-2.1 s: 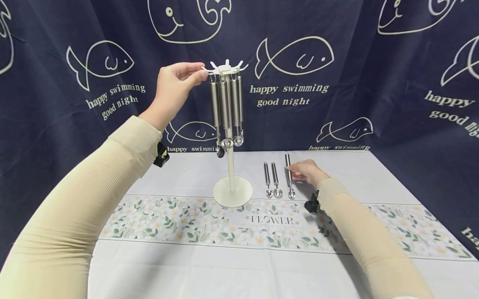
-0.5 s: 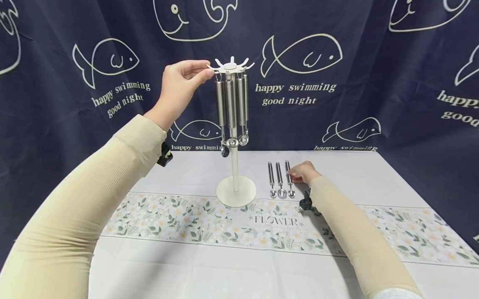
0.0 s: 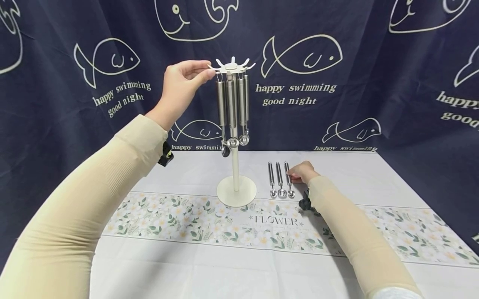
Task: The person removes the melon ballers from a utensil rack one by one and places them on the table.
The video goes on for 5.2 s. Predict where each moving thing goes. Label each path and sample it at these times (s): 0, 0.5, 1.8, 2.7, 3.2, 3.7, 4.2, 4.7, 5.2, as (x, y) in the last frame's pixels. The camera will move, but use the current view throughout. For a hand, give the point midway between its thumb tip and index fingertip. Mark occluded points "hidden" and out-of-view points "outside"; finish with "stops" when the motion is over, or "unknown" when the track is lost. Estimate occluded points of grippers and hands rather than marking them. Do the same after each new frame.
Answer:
right hand: (297, 173) (296, 174) (297, 161) (280, 134) (266, 117) (255, 104) (252, 103) (254, 102) (256, 98)

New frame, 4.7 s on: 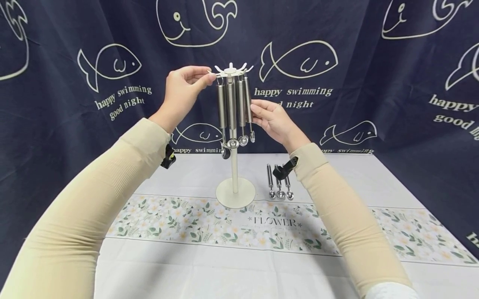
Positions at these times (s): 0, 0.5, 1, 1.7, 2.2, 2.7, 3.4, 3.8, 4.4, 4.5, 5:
steel melon baller: (249, 108) (251, 104) (258, 106) (267, 117) (272, 121) (276, 127) (279, 133) (283, 140) (291, 154) (292, 156) (298, 164)
right hand: (253, 104) (255, 101) (261, 104) (270, 114) (276, 118) (279, 124) (283, 130) (287, 136) (295, 150) (296, 152) (302, 160)

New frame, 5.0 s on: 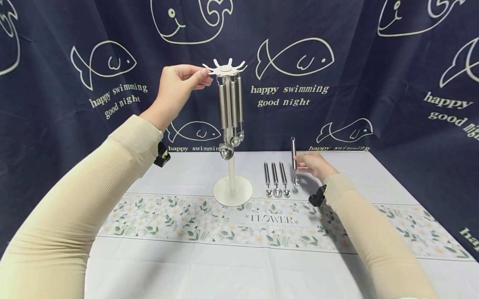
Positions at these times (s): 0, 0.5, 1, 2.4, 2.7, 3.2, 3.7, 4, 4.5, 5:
steel melon baller: (294, 162) (295, 173) (292, 177) stops
right hand: (298, 158) (299, 168) (297, 174) (298, 176) (298, 176) (298, 175) (301, 167) (297, 158) (291, 143) (276, 123)

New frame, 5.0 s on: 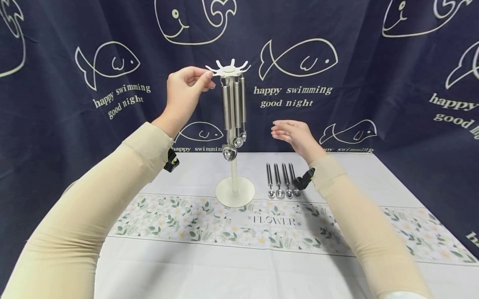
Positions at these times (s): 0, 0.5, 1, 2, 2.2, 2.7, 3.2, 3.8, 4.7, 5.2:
steel melon baller: (243, 105) (243, 105) (244, 106) (247, 104) (250, 103) (260, 104) (272, 110) (279, 117) (286, 129) (296, 135)
right hand: (279, 124) (268, 111) (251, 106) (252, 104) (255, 103) (264, 105) (275, 110) (283, 117) (290, 127) (300, 135)

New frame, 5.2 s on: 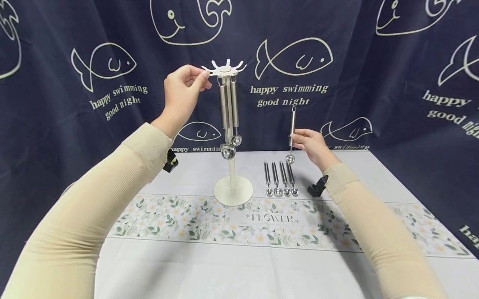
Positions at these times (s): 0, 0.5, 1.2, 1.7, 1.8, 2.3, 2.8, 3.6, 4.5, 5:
steel melon baller: (293, 134) (295, 139) (291, 156) (293, 167) (293, 169) (295, 174) (294, 175) (293, 176) (296, 183) (296, 183)
right hand: (297, 133) (305, 142) (306, 161) (306, 170) (306, 172) (303, 176) (306, 177) (307, 177) (309, 173) (307, 165)

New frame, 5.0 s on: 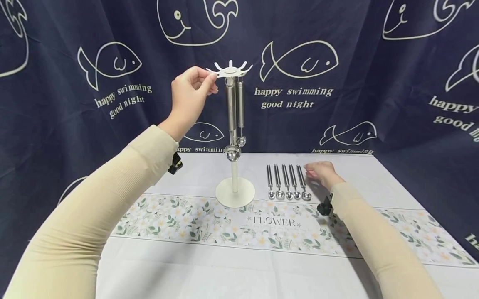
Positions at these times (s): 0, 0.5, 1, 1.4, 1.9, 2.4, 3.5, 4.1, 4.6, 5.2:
steel melon baller: (240, 110) (240, 110) (240, 110) (240, 110) (240, 110) (241, 109) (245, 107) (258, 103) (275, 105) (292, 118)
right hand: (311, 168) (303, 155) (285, 142) (273, 133) (256, 119) (246, 119) (249, 116) (263, 111) (279, 112) (295, 125)

